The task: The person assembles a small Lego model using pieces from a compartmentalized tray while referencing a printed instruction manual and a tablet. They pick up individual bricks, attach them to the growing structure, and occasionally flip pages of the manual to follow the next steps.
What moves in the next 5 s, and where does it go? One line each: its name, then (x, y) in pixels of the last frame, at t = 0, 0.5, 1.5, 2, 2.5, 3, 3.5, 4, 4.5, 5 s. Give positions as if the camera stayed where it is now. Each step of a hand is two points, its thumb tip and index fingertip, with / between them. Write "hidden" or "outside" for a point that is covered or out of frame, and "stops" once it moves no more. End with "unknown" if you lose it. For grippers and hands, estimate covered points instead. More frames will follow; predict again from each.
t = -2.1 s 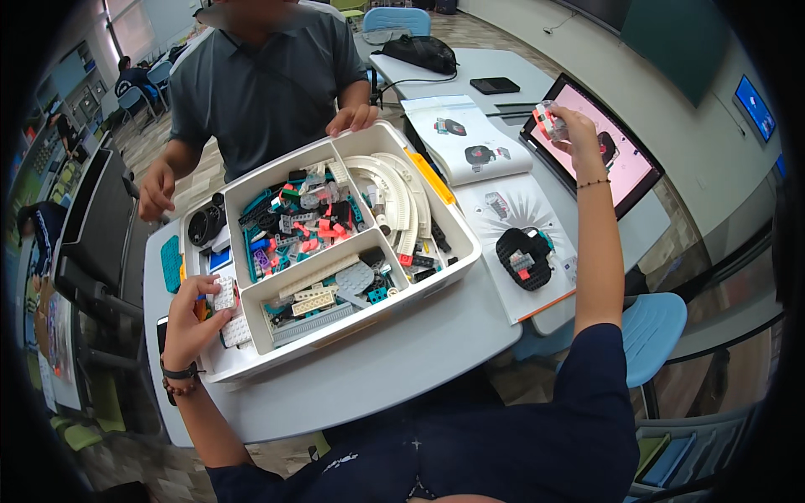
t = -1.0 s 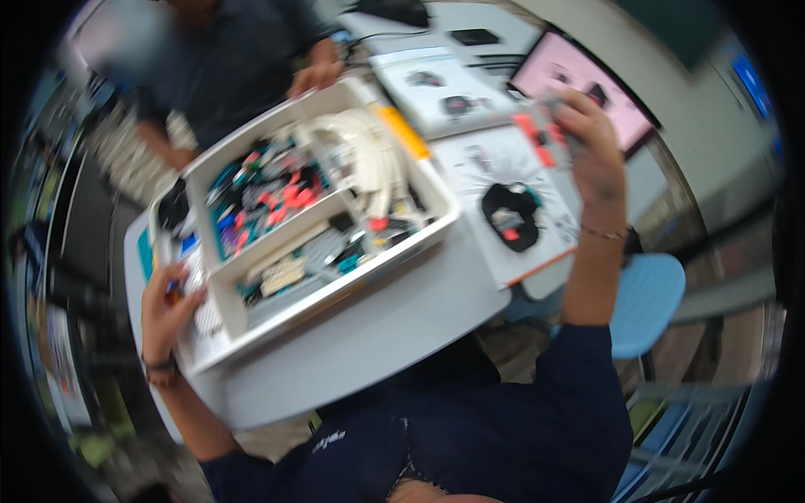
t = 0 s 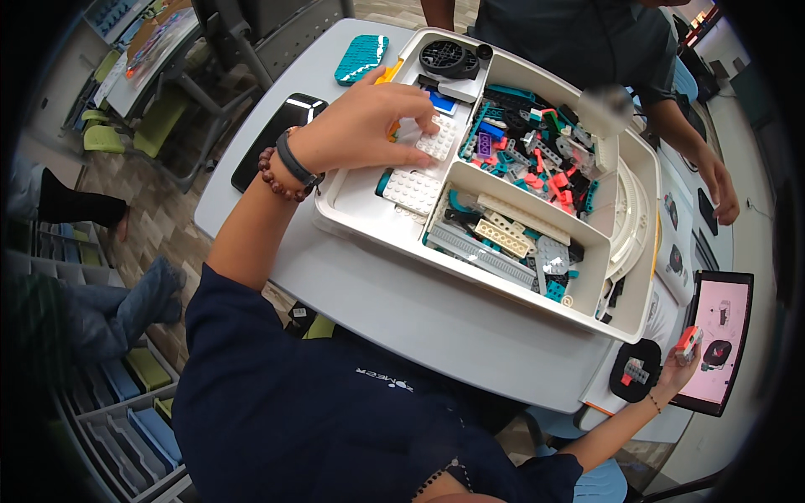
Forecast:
gray, clear and coral Lego subassembly: (688, 343) (685, 352) (686, 342) (689, 348) (679, 339) (661, 327) (659, 331) (665, 327) (655, 335) (662, 338)
left hand: (423, 167)/(425, 137) (407, 163)/(418, 134) (370, 139)/(379, 120) (371, 169)/(396, 140) (369, 138)/(387, 125) (359, 142)/(368, 135) (347, 141)/(362, 129) (356, 152)/(368, 134) (353, 144)/(370, 134) (366, 150)/(378, 129)
right hand: (700, 346)/(696, 335) (693, 356)/(692, 342) (697, 348)/(699, 339) (700, 356)/(701, 343) (690, 338)/(690, 336) (657, 327)/(664, 326) (661, 331)/(663, 326) (660, 328)/(669, 330) (669, 330)/(675, 320) (652, 337)/(675, 322)

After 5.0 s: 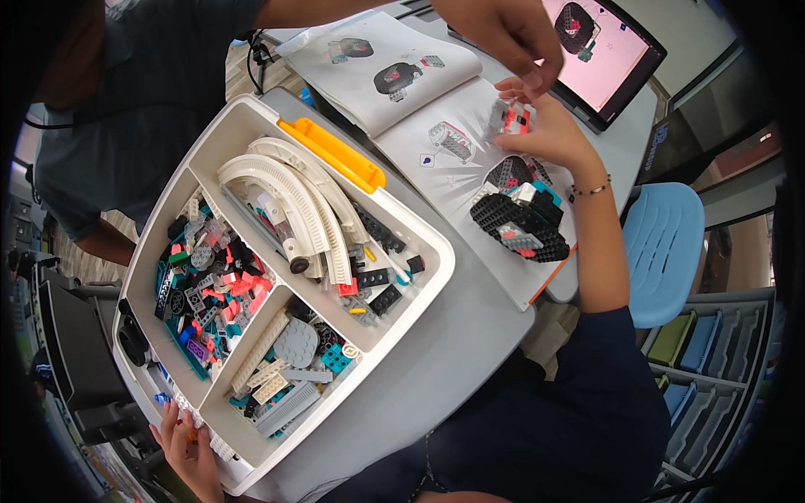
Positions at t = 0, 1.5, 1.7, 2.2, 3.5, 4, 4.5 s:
gray, clear and coral Lego subassembly: (512, 121) (561, 71) (547, 70) (516, 83) (516, 89) stops
left hand: (204, 431)/(190, 414) (186, 428)/(171, 412) (187, 430)/(170, 412) outside/(322, 502) (414, 438)/(425, 420) (418, 398)/(428, 381) (421, 254)/(423, 243)
right hand: (501, 139)/(500, 88) (571, 70)/(558, 55) (559, 67)/(543, 56) (532, 77)/(510, 70) (527, 81)/(507, 79) (526, 82)/(506, 79) (522, 88)/(510, 84)

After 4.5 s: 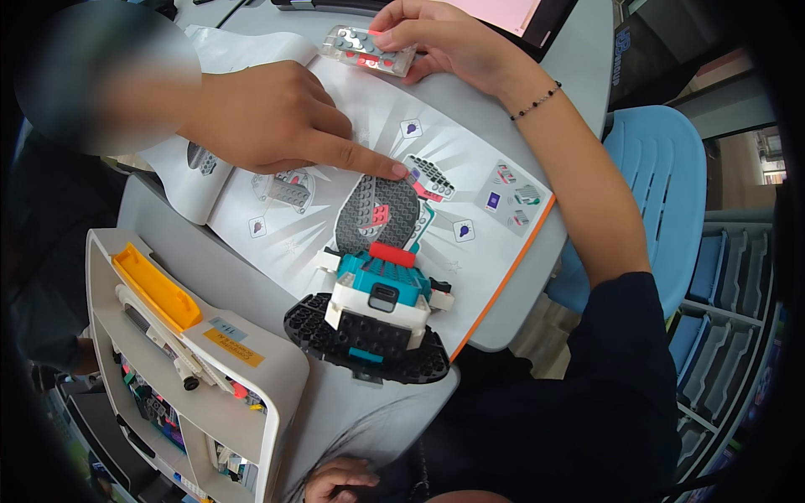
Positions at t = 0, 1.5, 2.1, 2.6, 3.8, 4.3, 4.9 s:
gray, clear and coral Lego subassembly: (369, 50) (376, 52) (368, 46) (366, 44) (376, 37) (386, 36) (397, 34)
black, teal and white Lego model: (376, 314) (376, 314) (376, 314) (368, 294) (404, 418) (394, 394) (382, 313)
left hand: (287, 348)/(297, 320) (262, 240)/(263, 210) (422, 453)/(312, 404) (451, 329)/(254, 294) (466, 452)/(348, 472) (459, 448)/(291, 416) (442, 430)/(269, 293)
right hand: (374, 45)/(368, 41) (378, 50)/(373, 30) (381, 37)/(370, 24) (380, 34)/(368, 25) (396, 23)/(382, 15) (399, 10)/(381, 8) (400, 9)/(383, 8)

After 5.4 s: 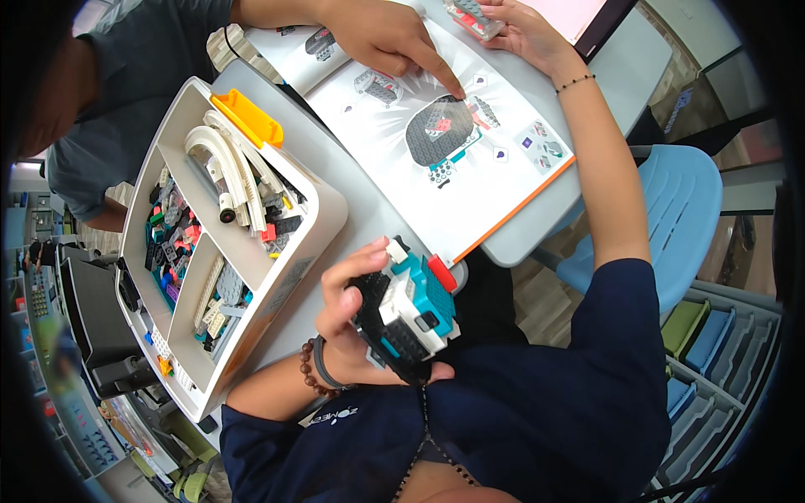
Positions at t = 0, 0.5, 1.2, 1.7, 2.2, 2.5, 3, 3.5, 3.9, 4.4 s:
gray, clear and coral Lego subassembly: (473, 16) (474, 17) (469, 19) (467, 20) (468, 22) (481, 31) (481, 26) (480, 21) (478, 24) (465, 31)
black, teal and white Lego model: (402, 309) (408, 315) (398, 313) (402, 311) (405, 310) (444, 302) (469, 228) (466, 196) (455, 201) (451, 205)
left hand: (449, 370)/(348, 289) (451, 369)/(365, 288) (442, 369)/(353, 286) unknown
right hand: (489, 10)/(479, 4) (489, 11)/(478, 5) (476, 15)/(466, 10) (474, 17)/(465, 10) (476, 18)/(467, 10) (494, 21)/(480, 11) (495, 16)/(482, 7) (488, 24)/(485, 4) (479, 38)/(483, 6) (472, 15)/outside

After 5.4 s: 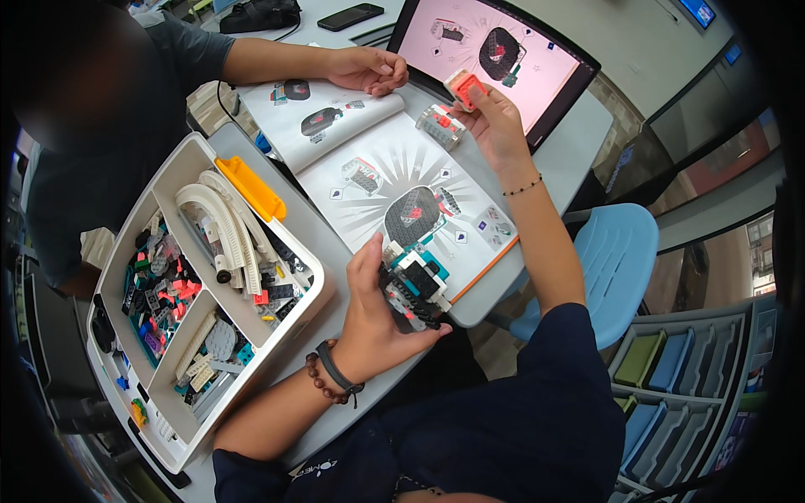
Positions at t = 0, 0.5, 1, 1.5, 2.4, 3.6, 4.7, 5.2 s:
black, teal and white Lego model: (414, 285) (416, 284) (414, 288) (411, 290) (420, 236) (409, 248) (405, 256) (402, 250)
white and coral Lego subassembly: (467, 89) (489, 97) (489, 126) (491, 140) (493, 149) (432, 203) (423, 216) (425, 206)
left hand: (441, 329)/(377, 237) (441, 329)/(374, 236) (443, 323)/(377, 234) (437, 322)/(372, 232) (445, 270)/(381, 180) (437, 274)/(377, 180) (437, 273)/(378, 184) (437, 266)/(374, 177)
right hand: (472, 88)/(463, 87) (477, 105)/(487, 90) (487, 136)/(491, 119) (488, 152)/(495, 132) (494, 171)/(503, 144) (452, 228)/(434, 203) (450, 229)/(428, 215) (446, 228)/(430, 202)

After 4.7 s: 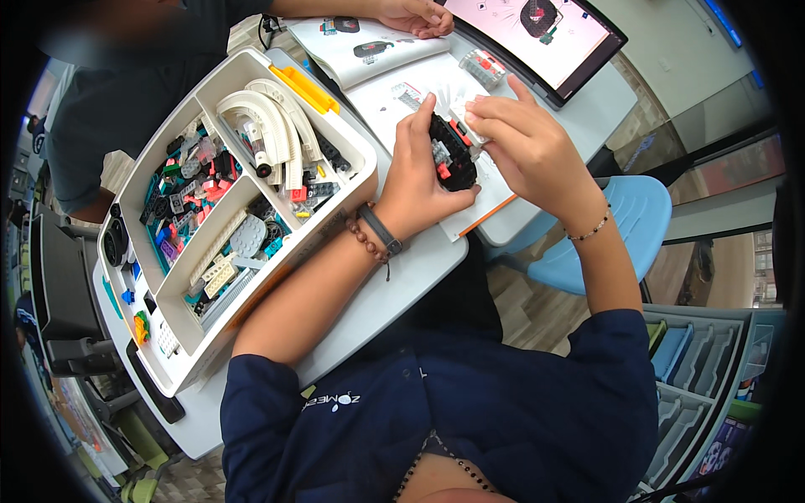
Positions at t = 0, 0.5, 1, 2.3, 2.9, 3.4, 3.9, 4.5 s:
black, teal and white Lego model: (452, 153) (449, 153) (467, 154) (554, 122) stops
white and coral Lego subassembly: (468, 126) (470, 121) (464, 83) (572, 100) (583, 104) stops
left hand: (471, 189)/(429, 95) (472, 183)/(425, 91) (478, 162)/(427, 79) (447, 257)/(468, 226) (425, 314)/(448, 287) (429, 310)/(449, 286) (430, 327)/(448, 301) (97, 337)/(96, 327)
right hand: (492, 138)/(476, 119) (487, 139)/(477, 111) (485, 145)/(476, 104) (563, 128)/(553, 97) (646, 127)/(650, 99) (598, 129)/(609, 104) (531, 186)/(544, 149) (334, 273)/(299, 235)

